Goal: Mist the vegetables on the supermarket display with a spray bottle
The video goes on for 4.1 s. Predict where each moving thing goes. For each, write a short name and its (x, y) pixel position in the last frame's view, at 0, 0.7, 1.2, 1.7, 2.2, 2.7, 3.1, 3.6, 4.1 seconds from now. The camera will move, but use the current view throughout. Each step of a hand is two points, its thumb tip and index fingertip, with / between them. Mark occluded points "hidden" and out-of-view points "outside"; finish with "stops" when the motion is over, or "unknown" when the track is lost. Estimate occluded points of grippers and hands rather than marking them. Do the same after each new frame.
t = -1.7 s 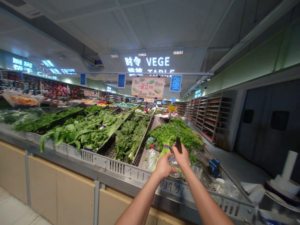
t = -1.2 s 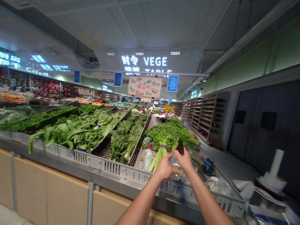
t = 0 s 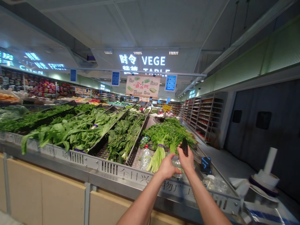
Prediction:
clear spray bottle with black nozzle: (180, 161) (187, 163) (184, 163) (183, 161) (180, 160) (186, 164) (184, 164) (180, 161) (178, 161)
left hand: (183, 175)/(175, 154) (190, 177)/(182, 157) (188, 177)/(180, 156) (186, 174)/(179, 155) (183, 173)/(176, 154) (190, 179)/(183, 159) (187, 178)/(180, 158) (183, 176)/(176, 156) (180, 174)/(174, 155)
right hand: (179, 148)/(180, 145) (186, 150)/(186, 147) (184, 148)/(184, 147) (182, 147)/(182, 146) (179, 147)/(180, 145) (186, 150)/(186, 149) (183, 151)/(184, 148) (179, 148)/(179, 147) (177, 147)/(177, 146)

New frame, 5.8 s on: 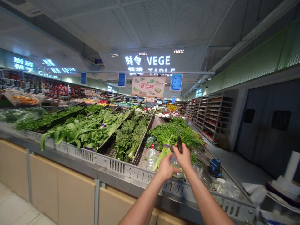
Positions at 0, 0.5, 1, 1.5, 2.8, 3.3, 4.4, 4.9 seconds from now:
clear spray bottle with black nozzle: (176, 159) (177, 160) (176, 160) (179, 159) (193, 164) (192, 163) (191, 162) (181, 159)
left hand: (181, 173)/(174, 154) (181, 174)/(174, 154) (180, 175)/(173, 155) (183, 173)/(175, 153) (198, 179)/(190, 158) (196, 178)/(188, 157) (196, 177)/(189, 157) (184, 172)/(178, 153)
right hand: (174, 146)/(175, 144) (175, 148)/(176, 144) (174, 148)/(174, 146) (177, 147)/(178, 144) (193, 149)/(193, 149) (191, 149)/(192, 148) (191, 147)/(191, 147) (179, 145)/(180, 144)

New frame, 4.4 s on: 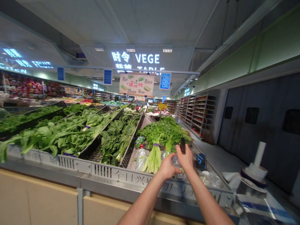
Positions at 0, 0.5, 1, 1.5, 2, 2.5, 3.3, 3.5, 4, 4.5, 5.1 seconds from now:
clear spray bottle with black nozzle: (179, 160) (169, 157) (162, 159) (163, 157) (163, 157) (170, 159) (179, 160) (178, 159) (177, 160) (177, 167) (174, 177)
left hand: (182, 174)/(176, 154) (172, 171)/(166, 152) (166, 172)/(161, 154) (166, 171)/(160, 152) (166, 171)/(161, 152) (174, 174)/(167, 153) (182, 174)/(176, 154) (182, 174)/(175, 154) (181, 175)/(174, 154) (180, 184)/(174, 161) (178, 195)/(172, 170)
right hand: (178, 145)/(178, 145) (167, 144)/(168, 143) (160, 145)/(162, 145) (160, 144)/(162, 143) (160, 144)/(162, 143) (167, 145)/(169, 144) (177, 145)/(178, 144) (177, 145)/(178, 144) (176, 145)/(177, 145) (175, 153)/(177, 152) (173, 161)/(174, 160)

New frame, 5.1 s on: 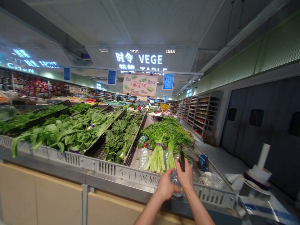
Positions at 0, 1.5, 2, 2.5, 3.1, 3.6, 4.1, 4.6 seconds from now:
clear spray bottle with black nozzle: (178, 176) (173, 183) (193, 188) (186, 179) (166, 181) (164, 169) (163, 169) (170, 169)
left hand: (181, 194)/(175, 169) (175, 202)/(170, 176) (198, 213)/(186, 181) (190, 201)/(180, 173) (168, 201)/(163, 175) (167, 188)/(160, 163) (168, 186)/(162, 163) (174, 187)/(165, 163)
right hand: (177, 160)/(178, 160) (174, 166)/(175, 163) (192, 169)/(190, 166) (186, 162)/(184, 158) (165, 164)/(164, 162) (163, 154)/(163, 151) (162, 153)/(162, 151) (168, 154)/(169, 151)

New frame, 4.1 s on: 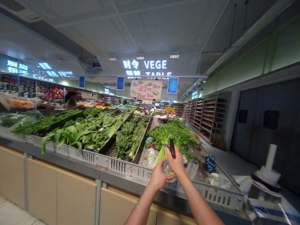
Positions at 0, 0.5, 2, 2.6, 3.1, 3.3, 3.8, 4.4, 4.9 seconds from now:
clear spray bottle with black nozzle: (169, 164) (176, 164) (183, 164) (182, 162) (183, 164) (185, 164) (188, 165) stops
left hand: (174, 179)/(168, 159) (179, 180)/(171, 159) (186, 181)/(175, 156) (185, 178)/(178, 155) (188, 181)/(180, 159) (189, 181)/(181, 158) (191, 182)/(183, 159) stops
right hand: (168, 149)/(168, 148) (174, 150)/(174, 148) (182, 150)/(182, 148) (180, 148)/(181, 146) (183, 150)/(183, 148) (184, 150)/(184, 149) (186, 150)/(187, 149) stops

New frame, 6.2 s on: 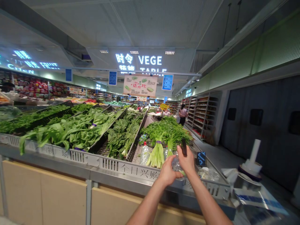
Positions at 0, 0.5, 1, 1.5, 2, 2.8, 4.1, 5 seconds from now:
clear spray bottle with black nozzle: (180, 161) (177, 160) (171, 159) (171, 161) (172, 160) (179, 160) (184, 164) (183, 164)
left hand: (183, 177)/(176, 156) (180, 175)/(172, 154) (175, 175)/(167, 153) (174, 176)/(166, 155) (176, 176)/(169, 154) (182, 177)/(175, 154) (189, 183)/(180, 157) (188, 183)/(179, 158)
right hand: (179, 146)/(179, 148) (175, 145)/(176, 145) (169, 146)/(170, 144) (169, 146)/(169, 146) (170, 146)/(171, 145) (177, 146)/(178, 145) (183, 147)/(184, 149) (182, 147)/(182, 148)

